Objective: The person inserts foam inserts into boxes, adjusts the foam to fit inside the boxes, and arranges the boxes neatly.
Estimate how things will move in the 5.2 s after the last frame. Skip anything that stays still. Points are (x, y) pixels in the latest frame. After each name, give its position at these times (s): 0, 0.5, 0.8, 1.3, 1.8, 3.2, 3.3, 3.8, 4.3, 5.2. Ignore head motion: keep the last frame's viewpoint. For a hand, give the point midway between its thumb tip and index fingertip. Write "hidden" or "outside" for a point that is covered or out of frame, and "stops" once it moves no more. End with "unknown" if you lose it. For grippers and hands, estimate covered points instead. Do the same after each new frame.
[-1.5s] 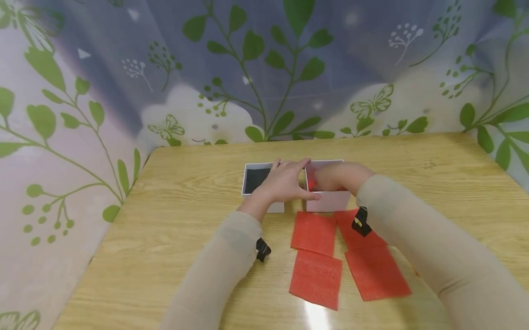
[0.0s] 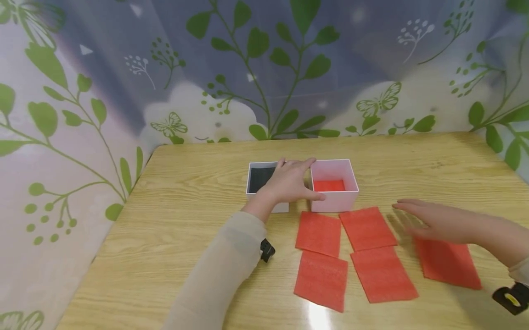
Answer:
red foam sheet: (447, 262) (447, 262) (443, 261) (434, 251) (418, 227) (371, 181) (365, 180) (346, 175) (336, 176) (336, 177)
right hand: (389, 218) (426, 250) (429, 256) (417, 248) (398, 221) (354, 180) (351, 178) (334, 174) (322, 173) (322, 175)

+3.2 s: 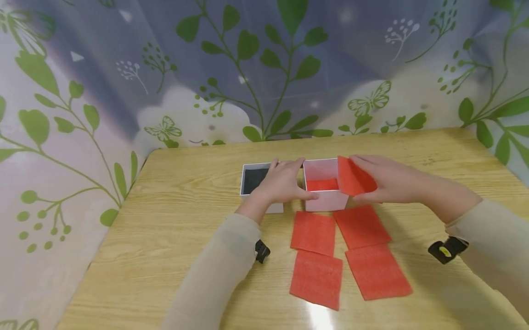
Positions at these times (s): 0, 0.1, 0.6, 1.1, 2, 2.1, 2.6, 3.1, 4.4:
red foam sheet: (355, 178) (350, 177) (333, 174) (324, 174) stops
right hand: (347, 178) (343, 177) (327, 173) (316, 173) (315, 175) (315, 175) (316, 174) (332, 171) (335, 165)

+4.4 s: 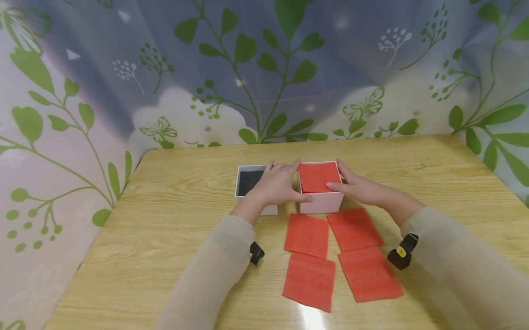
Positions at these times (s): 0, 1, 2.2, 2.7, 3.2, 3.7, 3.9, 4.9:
red foam sheet: (319, 177) (318, 174) (319, 173) (318, 173) (319, 172) (307, 179) (307, 180) (317, 177)
right hand: (329, 169) (306, 198) (304, 199) (305, 199) (306, 198) (303, 178) (301, 175) (323, 171)

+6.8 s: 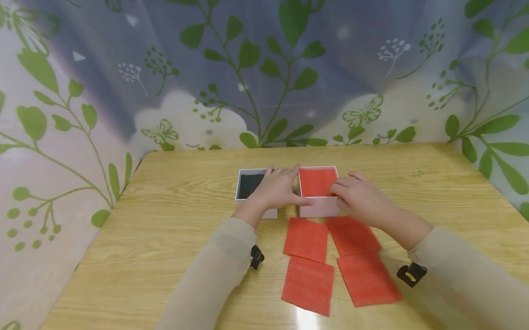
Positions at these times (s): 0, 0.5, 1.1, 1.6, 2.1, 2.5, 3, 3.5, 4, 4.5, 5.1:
red foam sheet: (318, 182) (317, 177) (317, 175) (308, 182) (307, 184) (307, 185) (306, 182) (305, 187) (310, 185) (316, 184) (316, 183)
right hand: (330, 196) (313, 199) (306, 200) (306, 183) (301, 176) (301, 177) (303, 182) (301, 183) (313, 183) (322, 181) (320, 186)

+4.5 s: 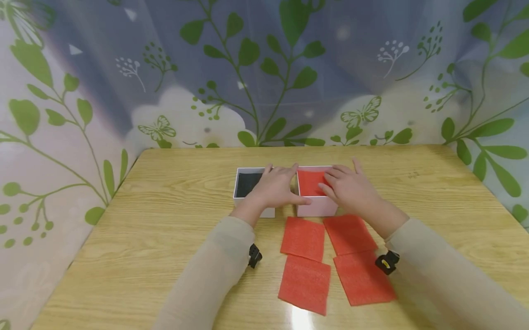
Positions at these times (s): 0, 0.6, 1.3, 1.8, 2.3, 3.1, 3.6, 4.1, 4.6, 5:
red foam sheet: (313, 183) (313, 182) (314, 178) (313, 178) (314, 182) (313, 181) (312, 178) (304, 186) stops
right hand: (319, 181) (318, 185) (303, 201) (307, 201) (322, 200) (314, 201) (304, 203) (301, 178) stops

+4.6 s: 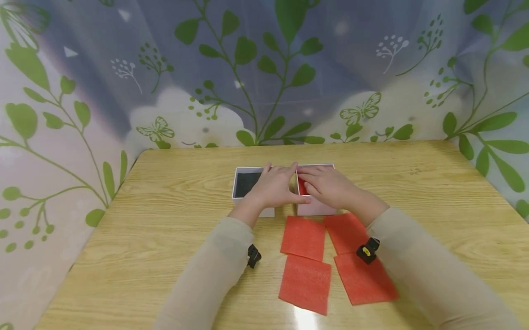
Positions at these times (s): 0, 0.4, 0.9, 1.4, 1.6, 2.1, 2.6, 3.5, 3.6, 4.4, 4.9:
red foam sheet: (303, 187) (302, 187) (314, 183) stops
right hand: (299, 178) (299, 179) (318, 173) (322, 180) (322, 179) (332, 178) (344, 194) (345, 222) (344, 226) (342, 231) (341, 231)

